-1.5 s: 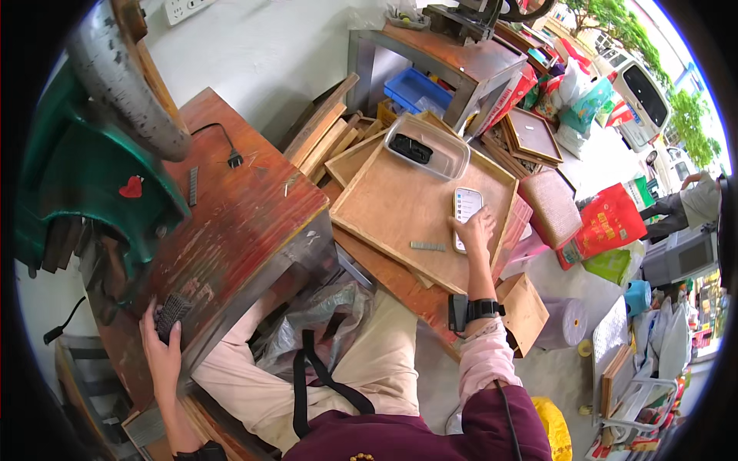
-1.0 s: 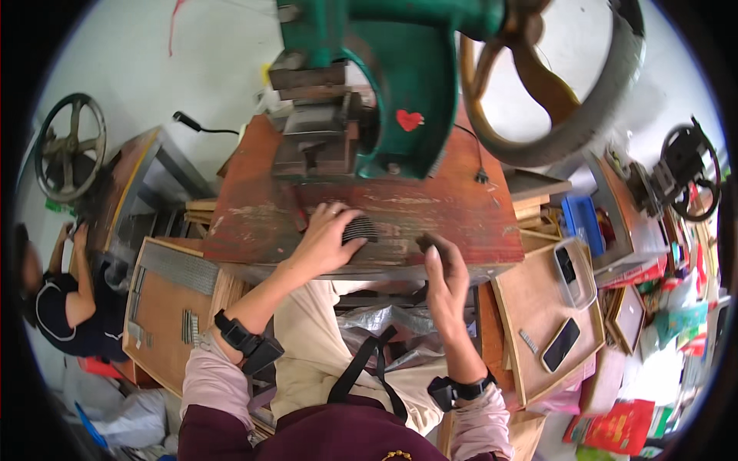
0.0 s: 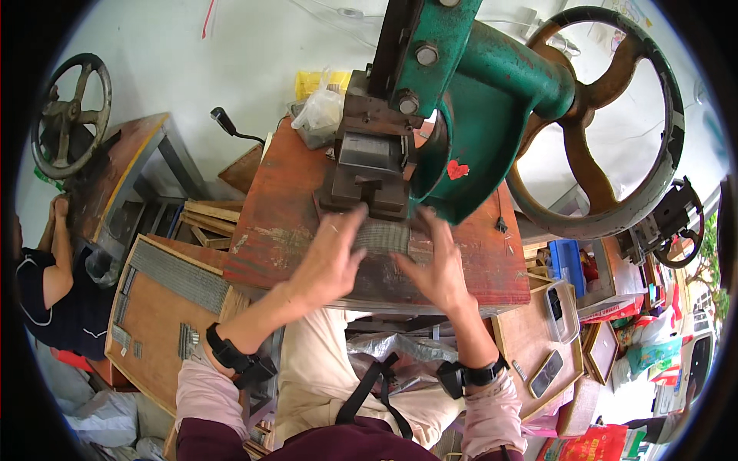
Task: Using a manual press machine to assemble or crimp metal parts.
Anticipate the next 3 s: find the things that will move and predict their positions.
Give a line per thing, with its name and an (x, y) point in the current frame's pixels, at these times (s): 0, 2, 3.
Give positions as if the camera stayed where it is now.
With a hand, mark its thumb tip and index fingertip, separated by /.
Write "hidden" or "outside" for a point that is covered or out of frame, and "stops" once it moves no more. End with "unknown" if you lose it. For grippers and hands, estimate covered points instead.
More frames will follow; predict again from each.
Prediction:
bundle of grey metal strips: (381, 236) (378, 138) (378, 138)
flat red bar: (319, 207) (367, 154) (362, 152)
small dark block: (420, 234) (440, 269) hidden
left hand: (361, 252)/(362, 208) (352, 154)/(332, 134) (360, 154)/(316, 150)
right hand: (395, 256)/(413, 208) (439, 267)/(446, 254) (640, 57)/(645, 78)

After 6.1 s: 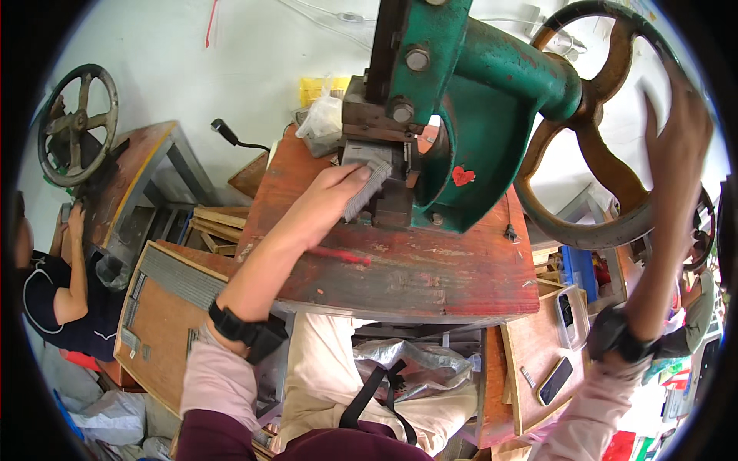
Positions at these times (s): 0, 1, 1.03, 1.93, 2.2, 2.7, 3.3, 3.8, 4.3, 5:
bundle of grey metal strips: hidden hidden hidden (145, 287) (145, 287) (165, 315) (181, 327) (181, 327) (177, 320) (164, 311)
left hand: (375, 177)/(384, 170) (361, 356)/(367, 361) (339, 346)/(346, 348) (139, 315)/(134, 307) (140, 315)/(133, 306) (166, 325)/(159, 316) (149, 287)/(142, 284) (160, 309)/(156, 304) (174, 327)/(166, 313) (169, 316)/(167, 312)

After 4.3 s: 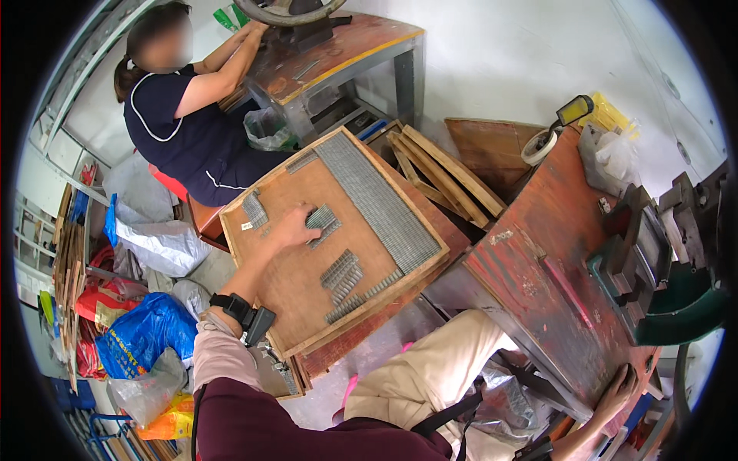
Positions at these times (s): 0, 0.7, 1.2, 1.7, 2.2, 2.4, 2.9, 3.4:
bundle of grey metal strips: (322, 222) (311, 205) (586, 345) (588, 347) (657, 242) (655, 238) (655, 240) (680, 263)
flat red bar: (566, 290) (566, 290) (566, 290) (566, 290) (566, 290) (566, 290) (604, 269) (632, 232)
small dark block: hidden hidden (593, 357) (590, 357) (661, 259) (658, 255) (658, 255) (651, 333)
left hand: (318, 231)/(315, 210) (317, 215)/(316, 208) (556, 341)/(581, 321) (563, 343)/(596, 317) (639, 227)/(653, 165) (629, 219)/(636, 165) (583, 267)/(594, 253) (630, 236)/(624, 196)
right hand: (627, 368)/(629, 366) (620, 366)/(624, 362) (573, 365)/(606, 341) (573, 357)/(604, 330) (647, 251)/(682, 249) (647, 251)/(676, 243) (650, 251)/(677, 243) (646, 331)/(672, 314)

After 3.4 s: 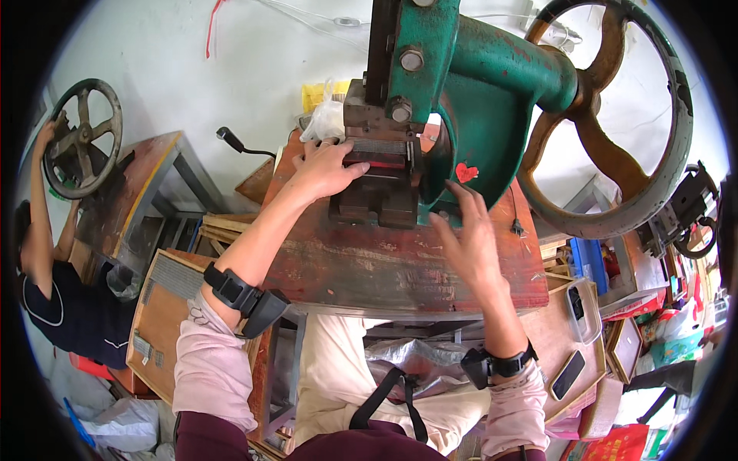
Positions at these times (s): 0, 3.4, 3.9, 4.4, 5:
bundle of grey metal strips: (378, 148) (378, 148) (401, 155) (379, 298) (407, 368)
flat red bar: (369, 163) (338, 256) stops
small dark block: (445, 214) hidden hidden hidden (482, 268)
large spoked press handwheel: (597, 106) hidden hidden hidden (574, 191)
left hand: (365, 168)/(346, 145) (385, 199)/(376, 156) (399, 179)/(395, 151) (365, 264)/(395, 277) (406, 355)/(415, 364)

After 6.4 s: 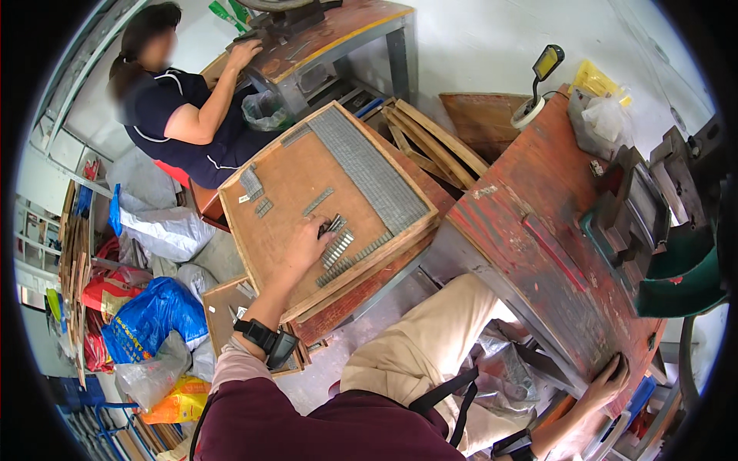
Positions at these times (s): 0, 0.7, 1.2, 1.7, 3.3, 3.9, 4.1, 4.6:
bundle of grey metal strips: (336, 242) (336, 239) (332, 224) (315, 195) (316, 202) (316, 200) (326, 198) (318, 204)
left hand: (333, 235)/(328, 224) (336, 234)/(330, 217) (335, 233)/(325, 225) (312, 203)/(309, 192) (337, 268)/(337, 258) (305, 193)/(302, 183) (333, 208)/(329, 197) (374, 240)/(376, 231)

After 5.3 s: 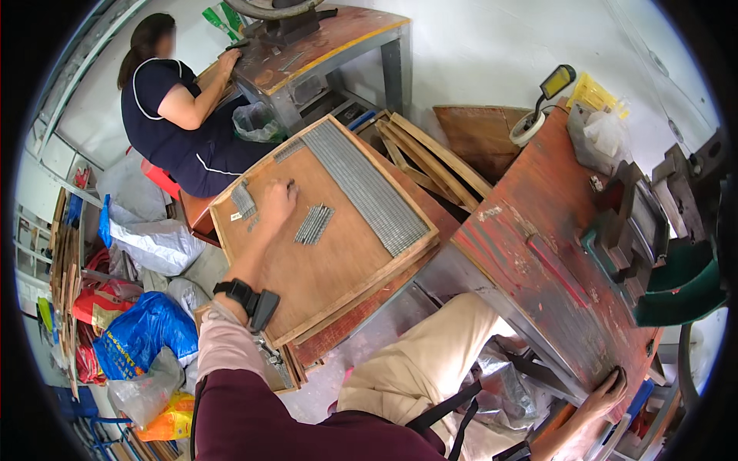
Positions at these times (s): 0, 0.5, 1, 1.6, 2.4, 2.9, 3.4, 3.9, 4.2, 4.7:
bundle of grey metal strips: (314, 225) (314, 225) (314, 225) (310, 218) (330, 209) (596, 354) (593, 346) (597, 346) stops
small dark block: (617, 378) (617, 385) (615, 382) (612, 378) (607, 374) (608, 369) (596, 363) (611, 382) (610, 383) hidden
single grey metal strip: hidden hidden hidden hidden hidden hidden hidden (604, 358) (610, 358) (585, 379)
left hand: (297, 190)/(295, 185) (287, 158)/(284, 151) (287, 187)/(285, 184) (316, 232)/(301, 207) (323, 223)/(321, 189) (572, 339)/(607, 330) (570, 349)/(610, 311) (571, 344)/(608, 314) (574, 342)/(606, 314) (579, 345)/(607, 314)
right hand: (617, 373)/(621, 369) (620, 377)/(622, 373) (618, 375)/(621, 372) (614, 373)/(617, 369) (610, 372)/(613, 367) (607, 370)/(613, 365) (590, 364)/(601, 355) (610, 379)/(614, 375) (606, 382)/(615, 374) (592, 389)/(600, 384)

